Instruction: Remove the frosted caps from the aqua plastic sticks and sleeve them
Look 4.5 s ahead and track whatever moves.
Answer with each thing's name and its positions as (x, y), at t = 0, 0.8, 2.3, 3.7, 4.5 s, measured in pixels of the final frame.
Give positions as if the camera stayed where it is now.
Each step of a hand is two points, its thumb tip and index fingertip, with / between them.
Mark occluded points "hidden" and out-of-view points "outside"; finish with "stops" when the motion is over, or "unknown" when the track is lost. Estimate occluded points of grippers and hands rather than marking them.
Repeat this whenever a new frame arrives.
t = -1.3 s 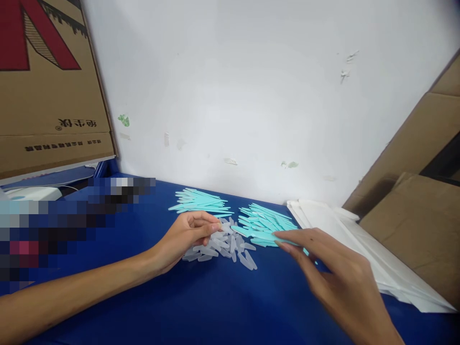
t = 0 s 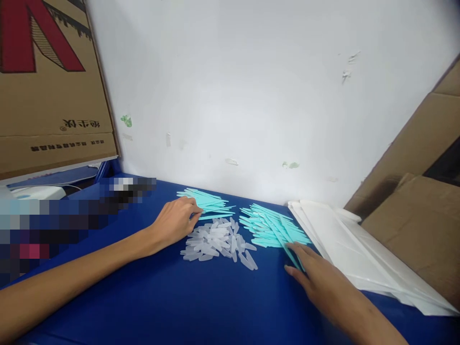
aqua plastic stick: (285, 248) (264, 245) (279, 224) (252, 237) (242, 227)
frosted plastic cap: hidden hidden (231, 254) (221, 229) (214, 218)
left hand: (199, 213)/(201, 216) (221, 267)/(241, 249) (217, 257)/(242, 259) (220, 221)/(208, 227) (217, 217)/(218, 212)
right hand: (290, 263)/(283, 245) (288, 264)/(283, 269) (293, 230)/(293, 232) (283, 249)/(274, 241) (271, 247)/(266, 234)

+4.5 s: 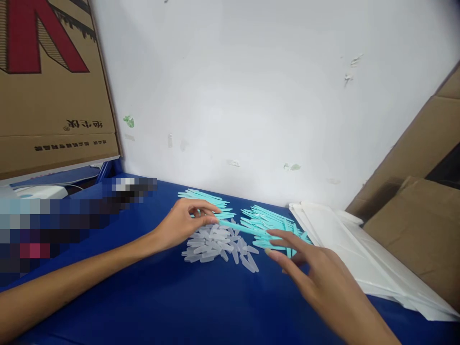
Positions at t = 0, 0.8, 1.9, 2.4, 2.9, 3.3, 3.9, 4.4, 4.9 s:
aqua plastic stick: (244, 229) (212, 217) hidden hidden hidden hidden hidden hidden hidden
aqua plastic stick: hidden hidden (304, 267) (297, 249) (262, 248) (260, 250) (260, 248) (257, 261) (213, 216)
frosted plastic cap: hidden hidden (217, 236) (225, 242) (226, 228) (227, 234) (227, 230) (227, 257) hidden
left hand: (220, 218)/(220, 213) (205, 218)/(202, 221) (220, 255)/(230, 250) (224, 249)/(232, 241) (228, 227)/(220, 228) (229, 230)/(221, 232) (229, 231)/(222, 232) (235, 263)/(235, 253) (205, 211)/(209, 210)
right hand: (274, 250)/(268, 236) (284, 263)/(279, 251) (303, 255)/(296, 252) (290, 248)/(280, 237) (275, 254)/(266, 254) (275, 254)/(264, 255) (277, 254)/(264, 253) (274, 261)/(262, 262) (300, 258)/(298, 252)

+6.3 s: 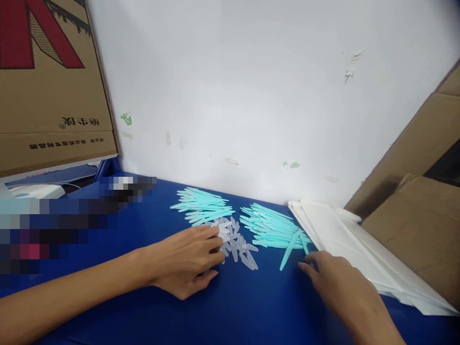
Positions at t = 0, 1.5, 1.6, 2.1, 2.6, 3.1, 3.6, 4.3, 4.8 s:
aqua plastic stick: (306, 251) (302, 242) (297, 242) (270, 247) (265, 252) (261, 257) stops
left hand: (215, 272)/(214, 267) (217, 242)/(223, 243) (217, 240)/(222, 241) (217, 236)/(220, 238) (215, 236)/(220, 238) (215, 239)/(218, 243) (211, 232)/(216, 239) (213, 233)/(215, 238) (209, 233)/(217, 239)
right hand: (305, 262)/(305, 270) (291, 234)/(286, 239) (287, 237)/(281, 239) (274, 251)/(263, 241) (272, 256)/(261, 249) (266, 260)/(253, 252) (271, 254)/(260, 246) (269, 256)/(257, 247) (269, 256)/(257, 249)

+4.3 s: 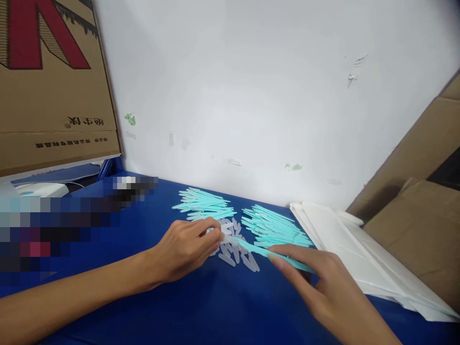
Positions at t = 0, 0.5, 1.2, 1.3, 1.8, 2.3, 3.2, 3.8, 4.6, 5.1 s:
aqua plastic stick: (272, 255) (270, 256) (271, 256) (271, 256) (270, 255) (264, 266) (212, 215) (216, 216) hidden hidden
aqua plastic stick: (290, 256) (290, 256) (290, 256) (290, 256) (290, 256) (290, 256) (290, 256) (296, 253) (296, 274) (300, 287)
frosted plastic cap: (227, 237) (229, 240) (228, 237) (228, 237) (228, 236) (229, 256) hidden hidden hidden hidden
left hand: (217, 234)/(218, 239) (212, 234)/(220, 240) (210, 234)/(220, 239) (209, 234)/(220, 239) (212, 233)/(222, 236) (215, 256)/(228, 256) (201, 206)/(200, 208) (207, 217)/(203, 214) (202, 213)/(195, 215) (213, 230)/(214, 228)
right hand: (273, 258)/(260, 249) (272, 258)/(260, 251) (273, 255)/(261, 248) (273, 256)/(260, 248) (272, 258)/(259, 250) (265, 268)/(252, 257) (290, 251)/(285, 245) (284, 260)/(292, 280) (289, 257)/(295, 278) (287, 264)/(294, 288)

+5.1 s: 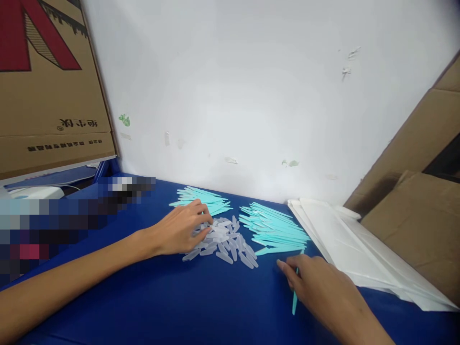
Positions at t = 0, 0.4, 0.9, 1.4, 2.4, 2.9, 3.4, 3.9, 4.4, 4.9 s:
aqua plastic stick: (297, 283) (297, 285) (294, 288) (281, 284) (287, 290) (303, 298) (291, 301) (262, 270) (258, 252) (256, 250)
left hand: (210, 228)/(211, 227) (215, 246)/(222, 240) (216, 242)/(221, 242) (217, 242)/(220, 243) (217, 243)/(230, 237) (212, 239)/(230, 241) (208, 239)/(228, 244) (217, 234)/(228, 235) (230, 235)/(226, 234) (229, 235)/(222, 236)
right hand: (284, 260)/(292, 284) (286, 264)/(291, 284) (286, 264)/(293, 286) (287, 265)/(293, 285) (291, 264)/(295, 283) (302, 271)/(303, 286) (294, 296)/(290, 300) (263, 266)/(258, 273) (265, 251)/(252, 253) (266, 251)/(254, 255)

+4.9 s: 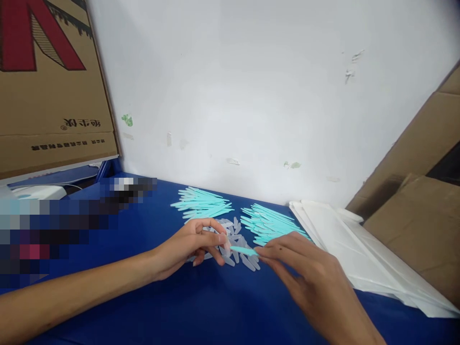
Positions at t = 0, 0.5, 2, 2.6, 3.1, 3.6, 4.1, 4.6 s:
aqua plastic stick: (259, 252) (256, 252) (209, 214) hidden hidden hidden hidden hidden
aqua plastic stick: (281, 251) (281, 251) (281, 251) (281, 251) (279, 251) (284, 272) (279, 249) (257, 251)
frosted plastic cap: hidden hidden hidden hidden hidden hidden (211, 223) (227, 243)
left hand: (232, 237)/(224, 238) (235, 246)/(233, 238) (209, 218)/(206, 211) (205, 216)/(202, 215) (210, 223)/(210, 222) (211, 234)/(203, 232) (213, 223)/(212, 224) (224, 246)/(234, 243)
right hand: (269, 254)/(257, 257) (267, 252)/(255, 254) (268, 246)/(259, 238) (279, 244)/(270, 237) (285, 264)/(274, 249) (288, 266)/(290, 278) (276, 249)/(270, 244) (266, 255)/(255, 250)

